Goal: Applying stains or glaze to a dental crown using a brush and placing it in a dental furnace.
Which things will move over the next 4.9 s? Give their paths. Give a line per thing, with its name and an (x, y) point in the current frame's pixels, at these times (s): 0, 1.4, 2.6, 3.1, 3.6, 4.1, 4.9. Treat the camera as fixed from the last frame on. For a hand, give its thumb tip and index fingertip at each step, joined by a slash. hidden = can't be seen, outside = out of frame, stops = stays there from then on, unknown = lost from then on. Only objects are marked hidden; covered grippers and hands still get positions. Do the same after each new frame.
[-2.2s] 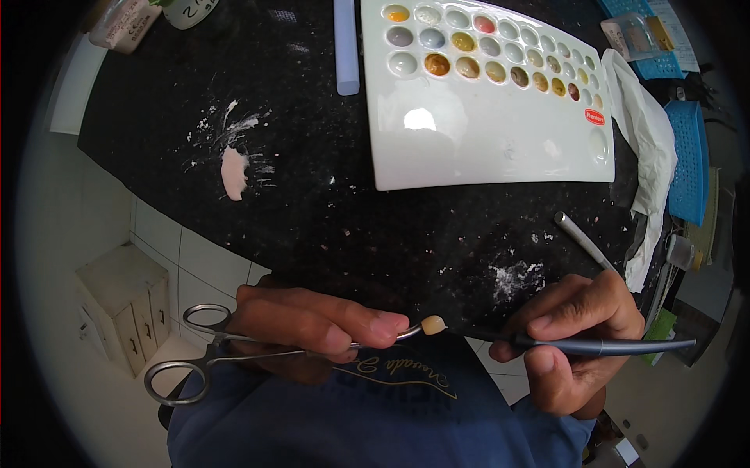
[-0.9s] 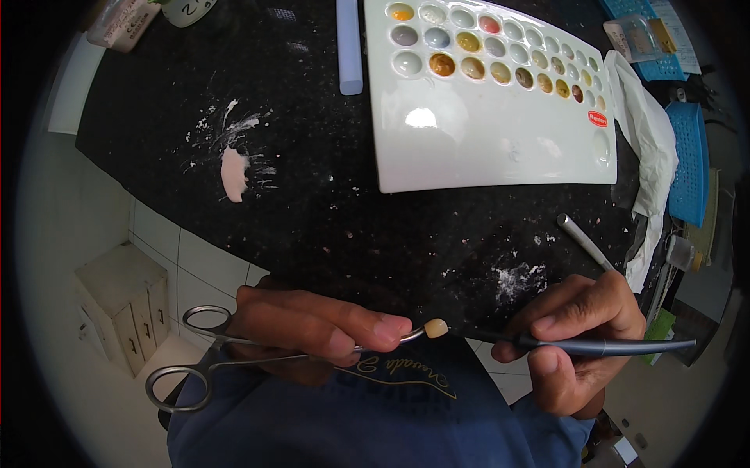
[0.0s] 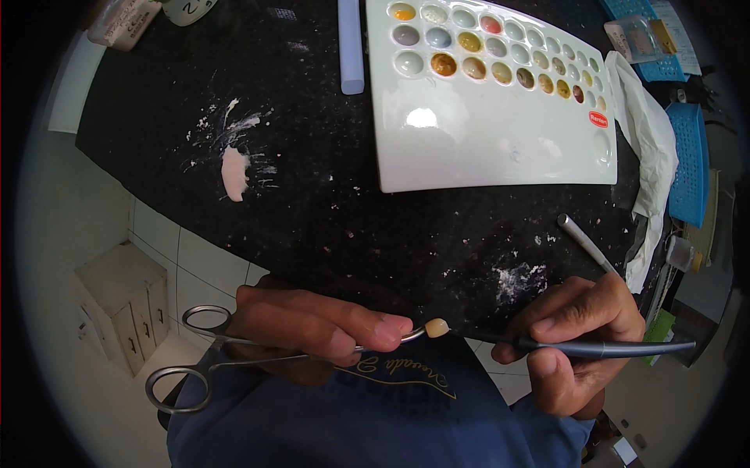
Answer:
left hand: (342, 349)/(324, 339) (340, 345)/(324, 337) (317, 352)/(328, 338) (330, 354)/(341, 347) (342, 356)/(342, 345) (351, 349)/(335, 338) (341, 354)/(336, 346)
right hand: (514, 355)/(537, 322) (518, 347)/(539, 318) (542, 353)/(559, 314) (529, 349)/(547, 315) (527, 354)/(547, 314) (530, 362)/(552, 316) (541, 360)/(559, 316)

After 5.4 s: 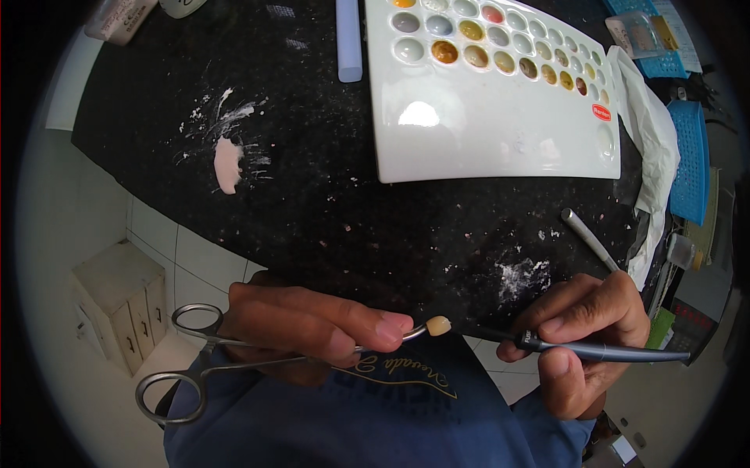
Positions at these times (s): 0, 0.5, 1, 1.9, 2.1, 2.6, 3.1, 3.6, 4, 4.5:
left hand: (334, 359)/(329, 348) (319, 352)/(331, 347) (344, 370)/(339, 344) (329, 369)/(332, 341) (326, 362)/(338, 338) (322, 357)/(329, 354) (323, 359)/(343, 344) (286, 351)/(319, 348) (292, 346)/(307, 347) (317, 353)/(317, 344)

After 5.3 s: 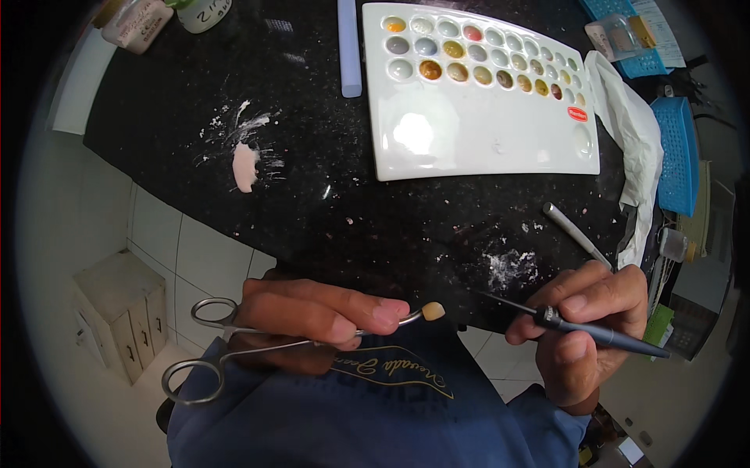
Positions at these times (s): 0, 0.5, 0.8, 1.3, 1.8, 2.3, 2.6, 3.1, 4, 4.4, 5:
steel ring-handled forceps: (302, 339) (315, 404) (341, 423) (334, 356) (347, 352) (351, 349) (331, 376) (436, 403) (509, 385) (584, 365) (625, 356)
tooth-colored dental crown: (432, 311) (458, 362) (476, 381) (462, 307) (470, 301) (473, 301) (469, 321) (515, 294) (590, 321) (634, 306) (656, 305)
dark blue-gray fine brush: (574, 328) (595, 369) (583, 373) (647, 347) (639, 328) (645, 360) (690, 353) (607, 126) (612, 158) stops
left hand: (345, 345)/(345, 324) (352, 393)/(336, 388) (376, 403)/(365, 414) (379, 343)/(362, 327) (390, 337)/(387, 329) (394, 335)/(388, 330) (395, 354)/(384, 354) (444, 382)/(469, 385) (524, 380)/(548, 382) (572, 384)/(585, 362) (628, 365)/(618, 355)
right hand: (552, 341)/(572, 292) (577, 366)/(593, 341) (564, 368)/(577, 347) (641, 314)/(655, 303) (632, 299)/(638, 289) (641, 325)/(645, 314) (680, 335)/(681, 310) (619, 181)/(624, 149) (499, 410)/(499, 391) (562, 404)/(570, 394) (650, 317)/(654, 306)

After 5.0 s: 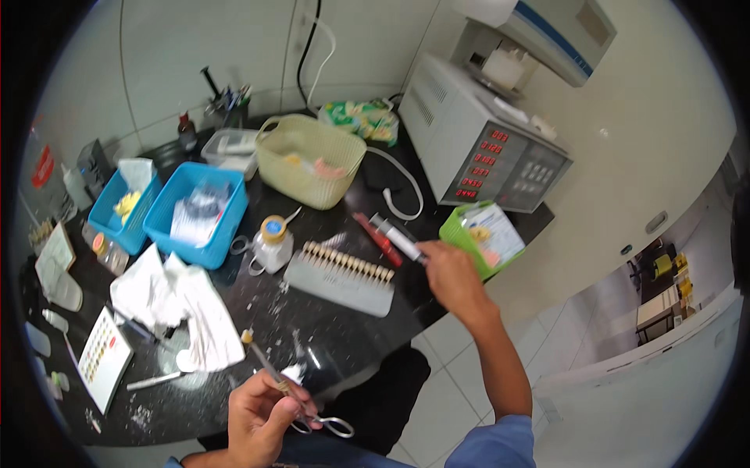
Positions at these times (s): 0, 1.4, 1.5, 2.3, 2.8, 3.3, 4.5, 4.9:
steel ring-handled forceps: (288, 394) (413, 308) (413, 307) (415, 305) (412, 301) (401, 306) (406, 313) (405, 313)
tooth-colored dental crown: (247, 337) (409, 261) (411, 262) (418, 258) (413, 246) (456, 195) (518, 53) (516, 53)
curved metal tweezers: hidden (449, 269) (447, 268) (451, 265) (447, 254) (488, 214) (529, 71) (526, 69)
left hand: (294, 399)/(295, 395) (418, 319)/(413, 313) (419, 320)/(414, 314) (420, 320)/(415, 316) (420, 318)/(410, 318) (413, 319)/(401, 317) stops
right hand: (435, 257)/(425, 246) (468, 288)/(466, 269) (463, 288)/(461, 267) (463, 282)/(461, 263) (458, 265)/(451, 251) (500, 225)/(493, 212) (533, 78)/(534, 77) (530, 76)/(531, 74)

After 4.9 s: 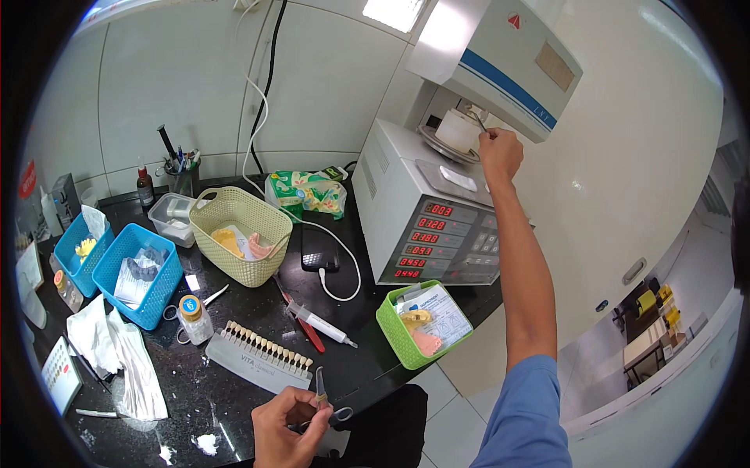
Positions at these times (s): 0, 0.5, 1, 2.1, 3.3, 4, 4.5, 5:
steel ring-handled forceps: (321, 401) (322, 403) (322, 403) (328, 410) (143, 423) (159, 399) (171, 382) (171, 387)
curved metal tweezers: (484, 129) (486, 129) (485, 128) (399, 322) (279, 326) stops
left hand: (326, 409)/(319, 409) (328, 410)/(320, 411) (327, 410)/(320, 410) (325, 424)/(323, 414) (138, 425)/(137, 418) (115, 376)/(114, 373) (175, 394)/(173, 391) (147, 393)/(143, 391)
right hand: (487, 136)/(488, 134) (487, 136)/(489, 135) (485, 136)/(490, 136) (415, 302)/(401, 292) (477, 291)/(472, 265) (550, 301)/(546, 291) (424, 296)/(429, 303) (326, 351)/(317, 350)

